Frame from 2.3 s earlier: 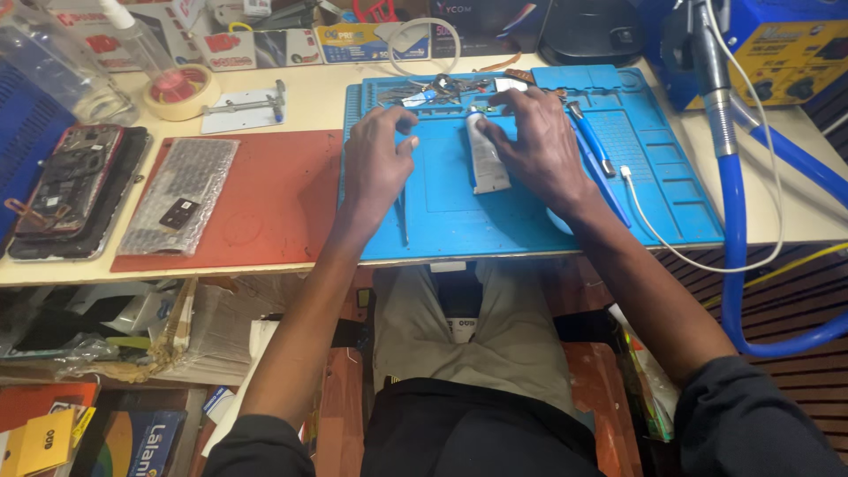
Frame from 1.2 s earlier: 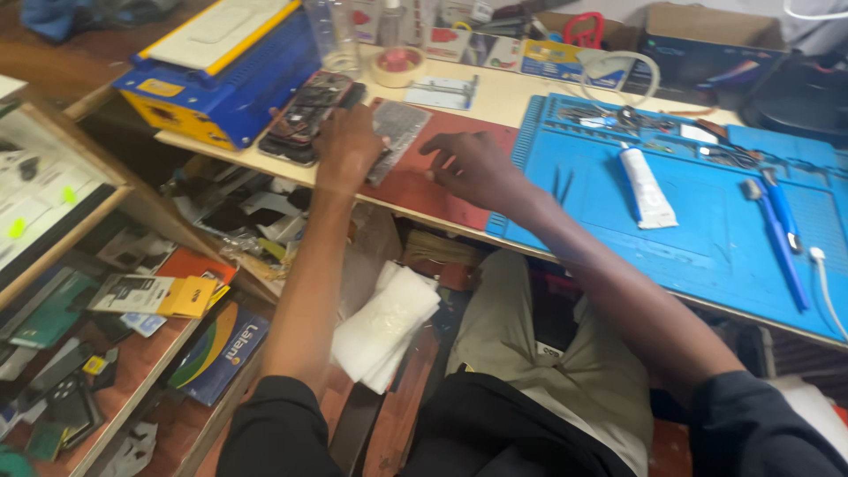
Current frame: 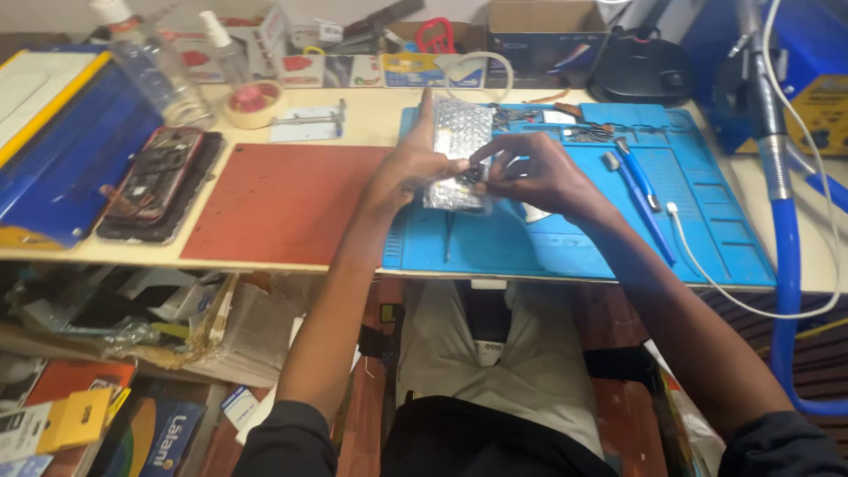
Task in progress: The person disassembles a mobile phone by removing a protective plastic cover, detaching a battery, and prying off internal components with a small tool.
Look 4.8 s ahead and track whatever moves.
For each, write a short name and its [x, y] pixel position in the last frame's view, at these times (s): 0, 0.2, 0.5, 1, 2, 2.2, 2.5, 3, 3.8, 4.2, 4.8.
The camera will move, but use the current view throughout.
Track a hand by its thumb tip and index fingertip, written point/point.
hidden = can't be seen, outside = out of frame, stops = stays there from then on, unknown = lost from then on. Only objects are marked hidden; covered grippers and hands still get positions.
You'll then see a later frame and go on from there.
bubble wrap sleeve: [458, 150] [462, 153] [462, 156] [465, 163] [462, 166] [462, 167] [461, 167] [459, 158] [493, 166] [497, 202] [501, 196]
small black phone component: [472, 174] [475, 179] [476, 182] [480, 189] [475, 194] [474, 194] [475, 189] [466, 185] [483, 202] [486, 232] [482, 222]
opened phone with white battery: hidden hidden hidden hidden hidden hidden hidden hidden [492, 175] [495, 208] [501, 205]
left hand: [465, 163]/[428, 87] [467, 177]/[435, 97] [469, 180]/[425, 93] [470, 183]/[441, 96] [469, 186]/[440, 103] [468, 187]/[443, 107] [451, 125]/[466, 130] [462, 185]/[461, 129] [476, 198]/[479, 130] [480, 226]/[501, 168] [483, 211]/[504, 162]
right hand: [477, 192]/[473, 167] [488, 196]/[479, 168] [488, 201]/[480, 172] [488, 205]/[482, 175] [485, 211]/[478, 179] [485, 212]/[486, 183] [487, 209]/[504, 180] [489, 202]/[511, 179] [516, 195]/[500, 164] [522, 223]/[500, 197] [527, 203]/[518, 194]

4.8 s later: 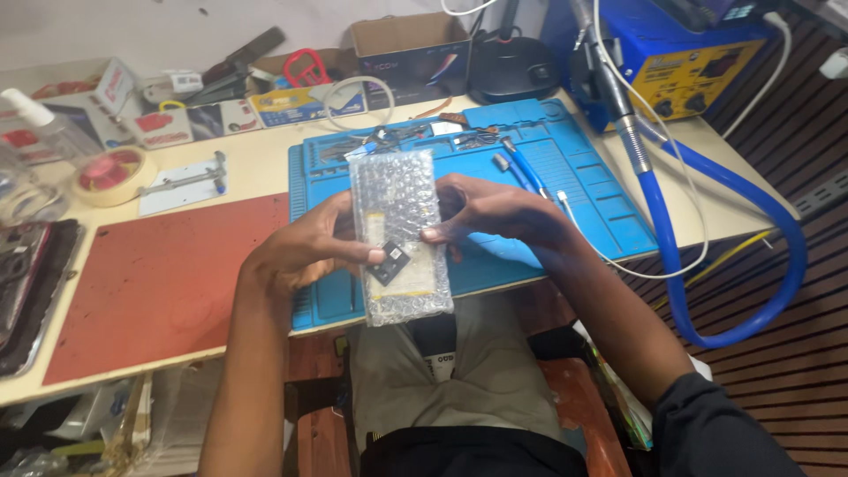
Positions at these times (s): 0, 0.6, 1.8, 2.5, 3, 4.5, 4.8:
bubble wrap sleeve: [399, 233] [403, 230] [381, 225] [382, 221] [372, 219] [353, 207] [346, 202]
small black phone component: [388, 262] [394, 256] [388, 247] [394, 239] [390, 228] [407, 220] [420, 244]
opened phone with white battery: [400, 242] [402, 239] [381, 234] [382, 228] [372, 226] [353, 213] [347, 206]
left hand: [378, 257]/[396, 197] [379, 250]/[392, 197] [376, 246]/[369, 184] [381, 238]/[353, 173] [374, 217]/[350, 174] [348, 192]/[336, 167] [332, 188]/[358, 173]
right hand: [424, 236]/[418, 225] [421, 233]/[415, 223] [399, 237]/[410, 239] [396, 220]/[410, 212] [404, 235]/[397, 211] [416, 216]/[416, 207] [424, 238]/[423, 228]

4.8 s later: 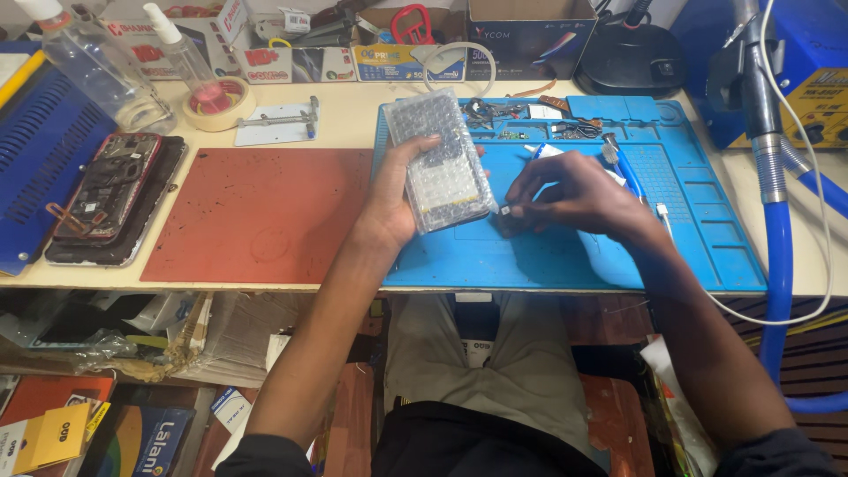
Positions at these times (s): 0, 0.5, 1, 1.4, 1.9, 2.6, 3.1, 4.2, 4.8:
bubble wrap sleeve: [440, 160] [435, 156] [416, 147] [403, 145] [320, 123] [423, 192] [400, 163] stops
opened phone with white battery: [441, 166] [438, 164] [431, 172] [440, 190] [480, 222] [475, 184] [470, 153] [464, 180] [460, 178]
black plastic phone frame cover: hidden hidden hidden hidden [435, 200] [439, 147] [448, 106] [453, 132] [447, 133]
left hand: [433, 143]/[458, 133] [434, 146]/[450, 116] [409, 117]/[397, 87] [374, 109]/[385, 88] [279, 96]/[295, 86] [398, 147]/[369, 93] [405, 116]/[437, 116] [410, 146]/[486, 142] [414, 149]/[479, 143]
right hand: [515, 214]/[514, 204] [504, 212]/[478, 173] [490, 217]/[473, 169] [493, 215]/[474, 209] [543, 229]/[522, 202] [535, 210]/[512, 196] [538, 199]/[523, 163] [512, 158]/[507, 174] [492, 223]/[497, 198]

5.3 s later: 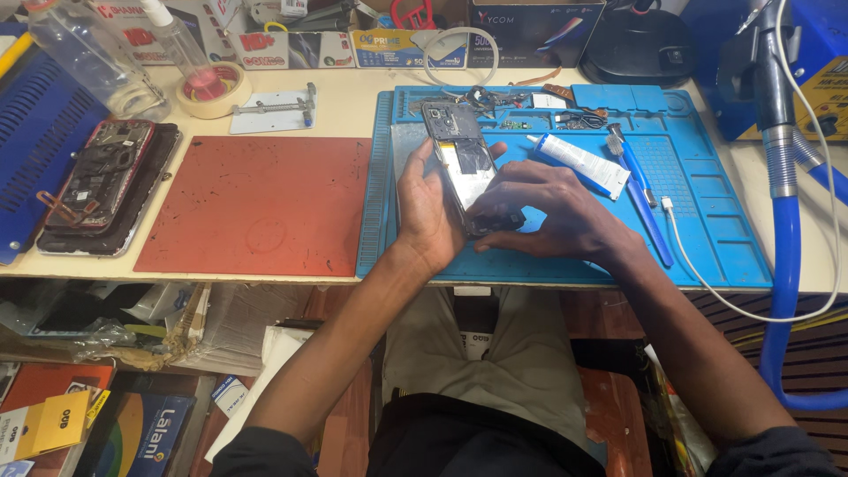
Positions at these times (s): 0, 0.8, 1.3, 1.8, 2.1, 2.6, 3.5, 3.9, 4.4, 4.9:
opened phone with white battery: [464, 166] [465, 170] [467, 168] [470, 169] [480, 173] [494, 182] [499, 187] [498, 187] [492, 185] [491, 182]
black plastic phone frame cover: [452, 123] [453, 125] [449, 119] [460, 118] [473, 121] [490, 129] [497, 130] [496, 132] [488, 134] [486, 132]
left hand: [420, 139]/[486, 136] [417, 136]/[479, 131] [415, 137]/[477, 124] [418, 135]/[488, 132] [433, 131]/[505, 143] [450, 138]/[517, 146] [453, 137]/[524, 146] [454, 139]/[521, 149] [451, 141]/[509, 146] [446, 135]/[516, 146]
right hand: [484, 246]/[476, 213] [484, 248]/[479, 212] [523, 172]/[520, 161] [511, 175]/[507, 161] [505, 173]/[515, 180] [512, 170]/[522, 185] [514, 167]/[530, 187] [516, 165]/[528, 180] [509, 168]/[522, 177] [509, 169]/[523, 177]

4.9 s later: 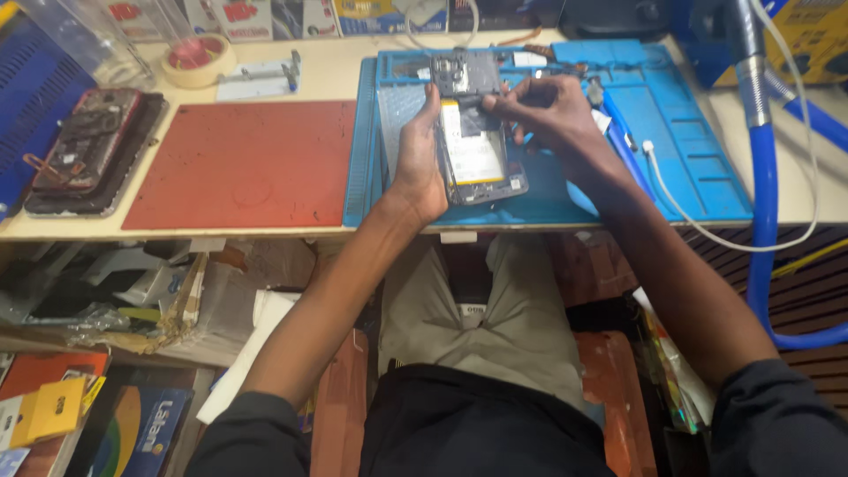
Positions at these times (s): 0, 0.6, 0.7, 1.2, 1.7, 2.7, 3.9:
left hand: [429, 83]/[496, 93] [431, 83]/[500, 90] [432, 81]/[504, 90] [413, 78]/[518, 91] [419, 76]/[515, 89] [426, 85]/[502, 93] [429, 75]/[506, 79]
right hand: [489, 109]/[503, 121] [496, 108]/[508, 122] [495, 109]/[506, 121] [508, 104]/[512, 121] [504, 102]/[509, 120] [500, 110]/[508, 126] [497, 99]/[507, 109]

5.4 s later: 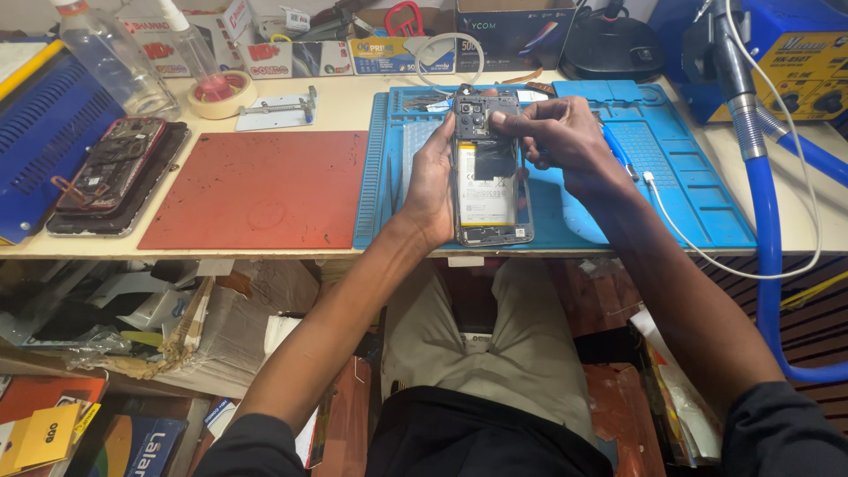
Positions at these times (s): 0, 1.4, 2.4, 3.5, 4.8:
opened phone with white battery: [488, 171] [486, 171] [452, 152] [438, 151] [466, 161]
black plastic phone frame cover: [486, 118] [487, 114] [536, 105] [529, 192] [529, 192]
left hand: [450, 109]/[510, 118] [443, 113]/[506, 127] [381, 100]/[461, 98] [373, 99]/[449, 104] [407, 97]/[490, 107]
right hand: [499, 123]/[518, 147] [490, 117]/[502, 101] [557, 68]/[537, 58] [497, 298]/[466, 278] [489, 138]/[483, 116]

